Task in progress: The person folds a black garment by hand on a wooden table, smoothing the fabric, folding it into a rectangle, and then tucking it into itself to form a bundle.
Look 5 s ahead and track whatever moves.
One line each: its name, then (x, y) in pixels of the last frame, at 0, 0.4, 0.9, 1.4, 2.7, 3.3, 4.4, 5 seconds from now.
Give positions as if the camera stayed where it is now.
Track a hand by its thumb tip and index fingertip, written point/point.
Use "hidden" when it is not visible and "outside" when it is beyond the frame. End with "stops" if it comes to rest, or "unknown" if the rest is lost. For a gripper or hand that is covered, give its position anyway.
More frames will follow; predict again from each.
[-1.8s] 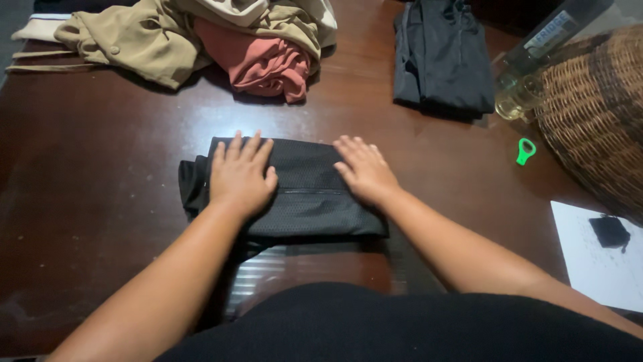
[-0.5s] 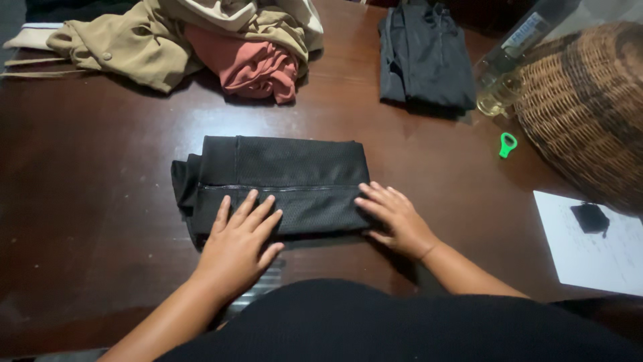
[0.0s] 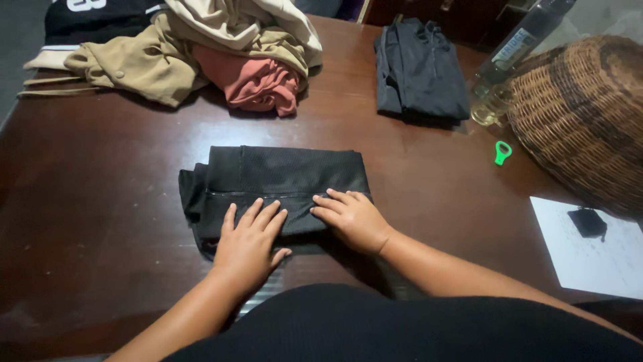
black zip-up jacket: (279, 196) (279, 194) (285, 168) (289, 198) (275, 200) (276, 196) (275, 199) (273, 206)
left hand: (287, 252)/(283, 209) (244, 247)/(251, 203) (208, 169)/(205, 143) (228, 147)/(211, 132) (227, 240)/(210, 207) (234, 239)/(236, 223) (273, 247)/(268, 241) (261, 261)/(266, 252)
right hand: (331, 225)/(315, 209) (345, 221)/(327, 206) (379, 170)/(377, 154) (360, 159)/(365, 150) (356, 227)/(362, 210) (362, 229)/(367, 224) (363, 235)/(372, 213) (373, 236)/(369, 217)

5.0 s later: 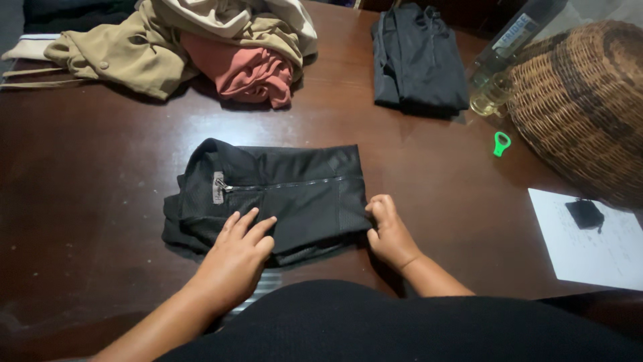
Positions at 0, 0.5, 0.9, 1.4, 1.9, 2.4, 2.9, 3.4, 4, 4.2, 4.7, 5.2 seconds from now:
black zip-up jacket: (269, 201) (270, 200) (274, 199) (279, 190) (273, 190) (273, 192) (273, 194) stops
left hand: (258, 258)/(262, 249) (282, 250)/(294, 220) (271, 228)/(284, 199) (263, 202)/(285, 188) (253, 232)/(281, 197) (286, 211)/(291, 192) (287, 222)/(306, 189) (239, 232)/(273, 200) (244, 240)/(273, 209) (286, 235)/(284, 192) (286, 183)/(278, 155) (290, 205)/(282, 171)
right hand: (372, 230)/(368, 210) (330, 245)/(319, 206) (310, 254)/(295, 215) (286, 261)/(270, 225) (321, 248)/(314, 233) (313, 243)/(307, 221) (308, 237)/(310, 222) (351, 239)/(337, 230) (347, 229)/(342, 220) (337, 215)/(331, 201) (332, 183)/(340, 155) (310, 200)/(316, 166)

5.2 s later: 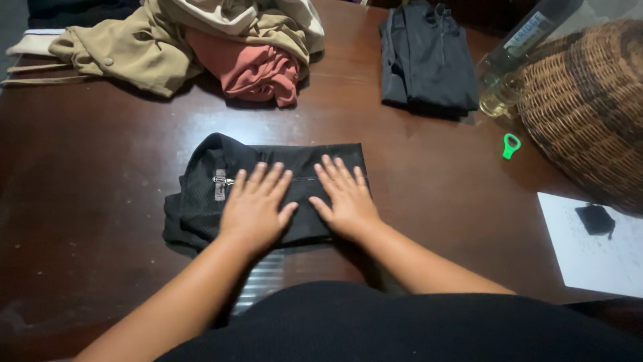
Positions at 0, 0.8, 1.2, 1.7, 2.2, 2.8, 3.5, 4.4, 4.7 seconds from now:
black zip-up jacket: (271, 195) (274, 194) (283, 194) (281, 193) (292, 190) (303, 201) (285, 195) (299, 177) (310, 178)
left hand: (294, 205)/(286, 171) (226, 192)/(202, 207) (242, 196)/(204, 160) (234, 191)/(218, 198) (258, 182)/(232, 152) (291, 214)/(274, 177) (296, 204)/(275, 171) (259, 116)/(288, 119) (276, 107)/(292, 115)
right hand: (314, 200)/(320, 165) (348, 192)/(365, 162) (348, 191)/(366, 162) (348, 191)/(365, 162) (338, 193)/(349, 148) (307, 188)/(269, 153) (292, 153)/(271, 129) (348, 156)/(329, 147) (349, 153)/(349, 140)

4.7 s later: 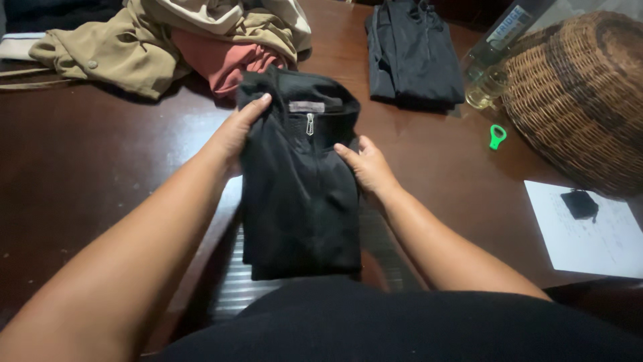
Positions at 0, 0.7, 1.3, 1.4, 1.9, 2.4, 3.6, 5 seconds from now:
black zip-up jacket: (300, 175) (304, 184) (305, 181) (305, 181) (305, 181) (305, 181) (311, 192) (349, 196)
left hand: (264, 104)/(280, 113) (270, 211)/(248, 190) (271, 217)/(252, 190) (293, 197)/(281, 161) (307, 190)/(298, 157) (299, 178)/(288, 145) (284, 236)/(284, 242) (309, 164)/(292, 159)
right hand: (338, 149)/(338, 137) (345, 211)/(358, 192) (343, 209)/(354, 182) (328, 209)/(334, 173) (314, 203)/(313, 171) (315, 182)/(329, 150) (346, 249)/(346, 239) (383, 220)/(374, 203)

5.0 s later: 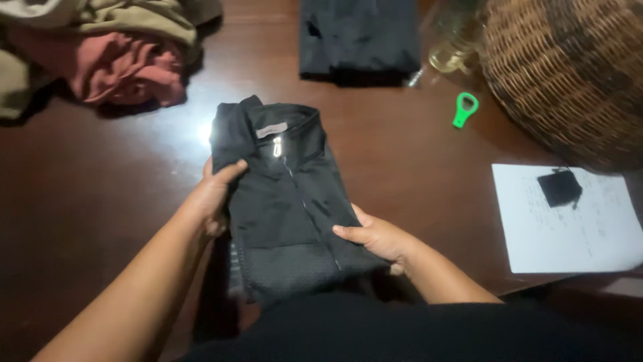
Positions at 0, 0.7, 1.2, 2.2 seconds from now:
black zip-up jacket: (291, 204) (366, 91) (369, 47) (364, 67)
left hand: (243, 165)/(228, 154) (318, 36)/(306, 2) (338, 31)/(329, 24) (344, 59)/(321, 49)
right hand: (335, 230)/(329, 202) (398, 119)/(399, 93) (397, 46)/(403, 35) (390, 78)/(411, 72)

